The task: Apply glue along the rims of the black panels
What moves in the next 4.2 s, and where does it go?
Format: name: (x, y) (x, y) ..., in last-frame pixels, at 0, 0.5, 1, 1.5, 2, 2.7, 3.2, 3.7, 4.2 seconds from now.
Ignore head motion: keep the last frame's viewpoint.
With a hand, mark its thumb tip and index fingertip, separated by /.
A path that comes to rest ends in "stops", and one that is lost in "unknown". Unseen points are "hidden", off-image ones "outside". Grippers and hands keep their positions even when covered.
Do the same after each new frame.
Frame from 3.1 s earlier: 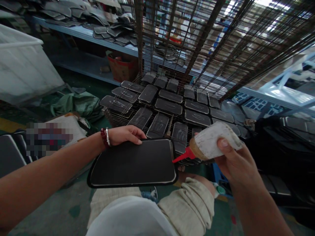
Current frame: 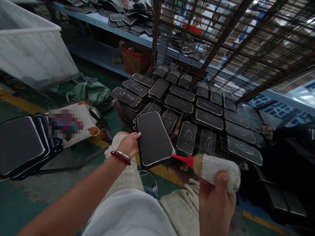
white glue bottle with red nozzle: (214, 170) (211, 176) (192, 188) (213, 171) (183, 170) (198, 170) (215, 167) (270, 161) (261, 161)
black rounded panel: (154, 139) (156, 139) (155, 139) (156, 139) (160, 128) (167, 154) (161, 158) (154, 168) (155, 169)
left hand: (142, 135)/(143, 131) (144, 136)/(143, 134) (143, 136)/(141, 134) (145, 135)/(143, 133) (154, 136)/(153, 133) (156, 138)/(159, 145) (159, 143)/(166, 136) (152, 147)/(163, 142) (152, 147)/(163, 141)
right hand: (221, 172)/(221, 164) (218, 178)/(222, 168) (190, 195)/(206, 179) (217, 172)/(224, 164) (201, 170)/(190, 159) (211, 161)/(195, 155) (232, 162)/(214, 152) (291, 168)/(275, 146) (280, 164)/(271, 150)

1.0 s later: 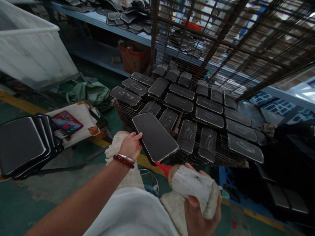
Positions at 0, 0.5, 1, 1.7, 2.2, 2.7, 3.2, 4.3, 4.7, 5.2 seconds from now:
white glue bottle with red nozzle: (191, 186) (212, 169) (182, 168) (197, 168) (214, 165) (269, 158) (260, 158) (216, 172) (207, 177) (213, 178)
black rounded panel: (155, 138) (156, 138) (159, 127) (166, 153) (160, 156) (153, 167) (154, 167) (160, 156) (161, 150) (158, 137)
left hand: (143, 134)/(141, 133) (144, 134)/(142, 132) (154, 135)/(152, 132) (155, 137)/(158, 144) (158, 142)/(165, 135) (150, 146)/(161, 140) (150, 145)/(162, 139) (153, 140)/(162, 134) (152, 136)/(160, 131) (149, 131)/(156, 125)
right hand: (189, 193)/(205, 177) (216, 169)/(223, 162) (201, 168)/(190, 157) (210, 159)/(194, 153) (231, 159)/(213, 150) (290, 165)/(275, 142) (279, 160)/(270, 146) (228, 173)/(225, 162) (218, 177)/(216, 164) (223, 180)/(221, 170)

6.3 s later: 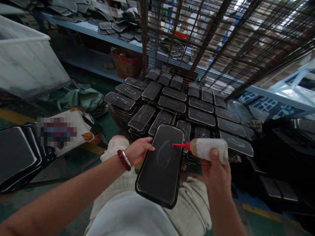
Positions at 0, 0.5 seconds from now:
white glue bottle with red nozzle: (207, 149) (199, 163)
right hand: (212, 151)/(215, 145) (204, 165)/(205, 148)

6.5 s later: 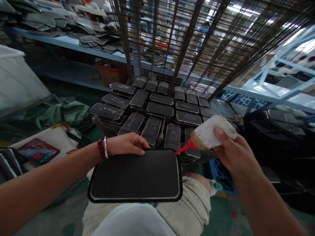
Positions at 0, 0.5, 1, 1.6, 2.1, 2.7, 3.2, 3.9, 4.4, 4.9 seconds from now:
white glue bottle with red nozzle: (211, 134) (210, 136) (214, 146) (217, 147) (203, 154) (185, 166) (184, 168) (199, 161) (186, 172) (198, 163)
black rounded panel: (136, 175) (135, 174) (135, 168) (142, 166) (144, 164) (145, 157) (144, 146) (146, 140) stops
left hand: (146, 156)/(149, 153) (145, 153)/(148, 151) (142, 147)/(145, 144) (142, 143)/(142, 140) (141, 144)/(141, 140) (140, 141)/(139, 137) (136, 134)/(135, 131) (133, 140)/(129, 139) stops
right hand: (217, 128)/(213, 126) (215, 130)/(211, 128) (221, 142)/(217, 138) (225, 143)/(223, 140) (208, 150)/(207, 148) (190, 165)/(191, 156) (187, 167)/(190, 156) (204, 159)/(204, 154) (189, 172)/(194, 162) (199, 162)/(205, 155)

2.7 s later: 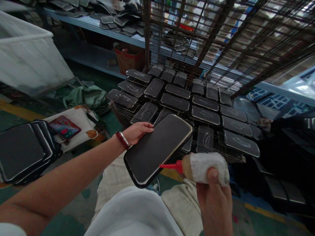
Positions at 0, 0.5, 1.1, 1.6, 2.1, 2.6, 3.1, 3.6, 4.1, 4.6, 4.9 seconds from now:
white glue bottle with red nozzle: (203, 168) (200, 169) (219, 165) (202, 173) (217, 167) (181, 159) (195, 158) (204, 160) (266, 143) (260, 146) (247, 149)
black rounded panel: (158, 149) (158, 137) (160, 132) (160, 133) (160, 133) (161, 126) (168, 141) (167, 151) (156, 162) (157, 160) (159, 159)
left hand: (154, 132)/(154, 128) (151, 125)/(150, 121) (146, 130)/(143, 128) (148, 130)/(145, 129) (147, 130)/(144, 129) (155, 134)/(150, 133) unknown
right hand: (210, 167)/(209, 158) (207, 170)/(209, 157) (227, 164)/(226, 158) (206, 175)/(212, 164) (220, 166)/(226, 159) (197, 157)/(189, 149) (209, 153)/(195, 146) (221, 152)/(203, 145) (278, 146)/(275, 134) (275, 145)/(270, 136) (262, 147)/(257, 141)

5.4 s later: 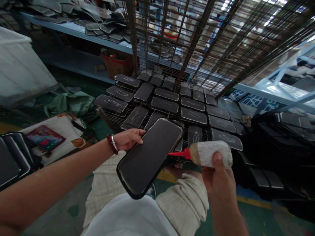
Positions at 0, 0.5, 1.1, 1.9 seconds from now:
white glue bottle with red nozzle: (209, 154) (196, 166) (194, 170) (189, 145)
black rounded panel: (150, 157) (151, 151) (148, 139) (157, 159)
left hand: (142, 144)/(152, 138) (142, 142)/(150, 135) (139, 135)/(145, 128) (152, 151)/(156, 143)
right hand: (216, 151)/(215, 146) (203, 163)/(204, 154) (201, 169)/(202, 163) (194, 146)/(198, 139)

